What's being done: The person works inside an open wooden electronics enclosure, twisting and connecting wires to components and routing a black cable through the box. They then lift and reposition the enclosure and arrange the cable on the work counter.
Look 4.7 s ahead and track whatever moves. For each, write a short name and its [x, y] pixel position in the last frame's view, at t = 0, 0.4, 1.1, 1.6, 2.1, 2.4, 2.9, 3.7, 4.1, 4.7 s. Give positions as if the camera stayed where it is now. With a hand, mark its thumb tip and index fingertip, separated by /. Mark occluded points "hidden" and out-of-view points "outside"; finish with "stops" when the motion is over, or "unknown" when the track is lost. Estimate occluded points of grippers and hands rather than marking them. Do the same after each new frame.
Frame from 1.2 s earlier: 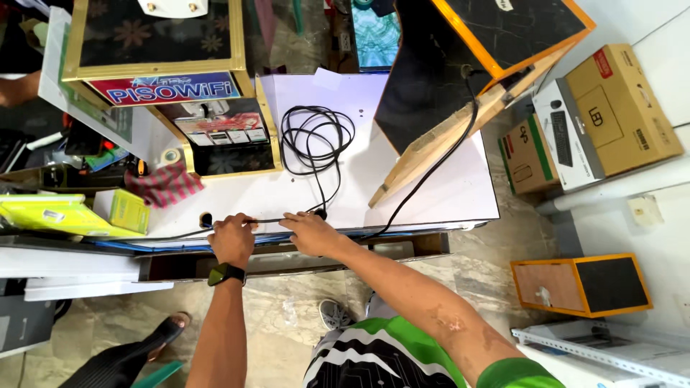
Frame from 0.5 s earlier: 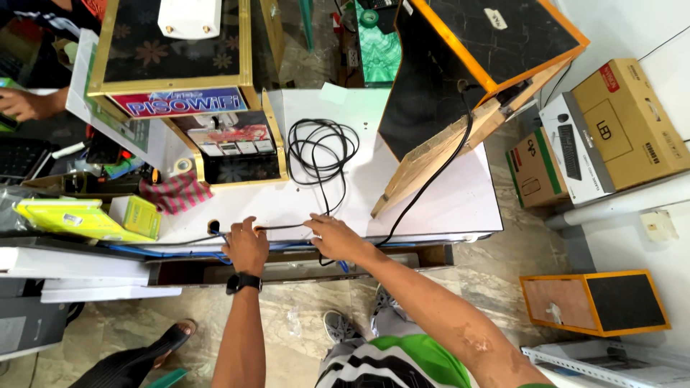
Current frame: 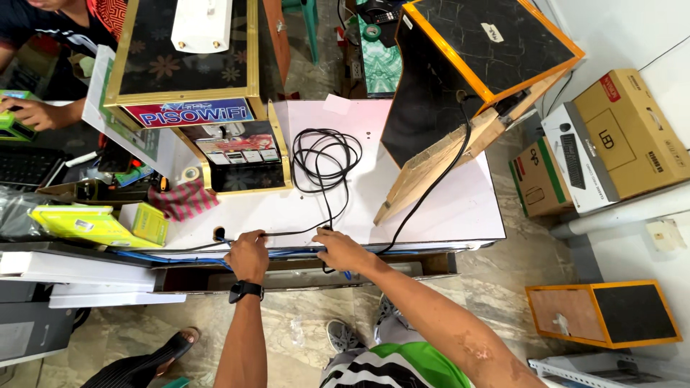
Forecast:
thick black power cord with orange plug: [430, 189] [430, 189] [422, 192] [419, 214] [444, 221] [493, 242] [473, 233] [426, 202] [429, 208] [468, 184]
plywood enclosure door: [438, 165] [438, 165] [438, 165] [438, 165] [442, 158] [444, 155] [431, 154] [462, 150] [492, 165] [520, 129]
left hand: [261, 239]/[264, 234] [260, 217]/[258, 215] [299, 220]/[318, 220] [364, 224]/[372, 223] [497, 266]/[490, 257] [443, 287]/[431, 275] [395, 286]/[396, 281] [392, 214]/[385, 181] [408, 227]/[417, 207] [364, 200]/[348, 175]
right hand: [320, 255]/[314, 239] [318, 243]/[317, 237] [321, 252]/[318, 256] [430, 248]/[428, 241] [451, 184]/[440, 166] [445, 195]/[433, 185] [437, 181]/[430, 165] [440, 185]/[427, 158] [437, 183]/[427, 165] [467, 176]/[453, 173]

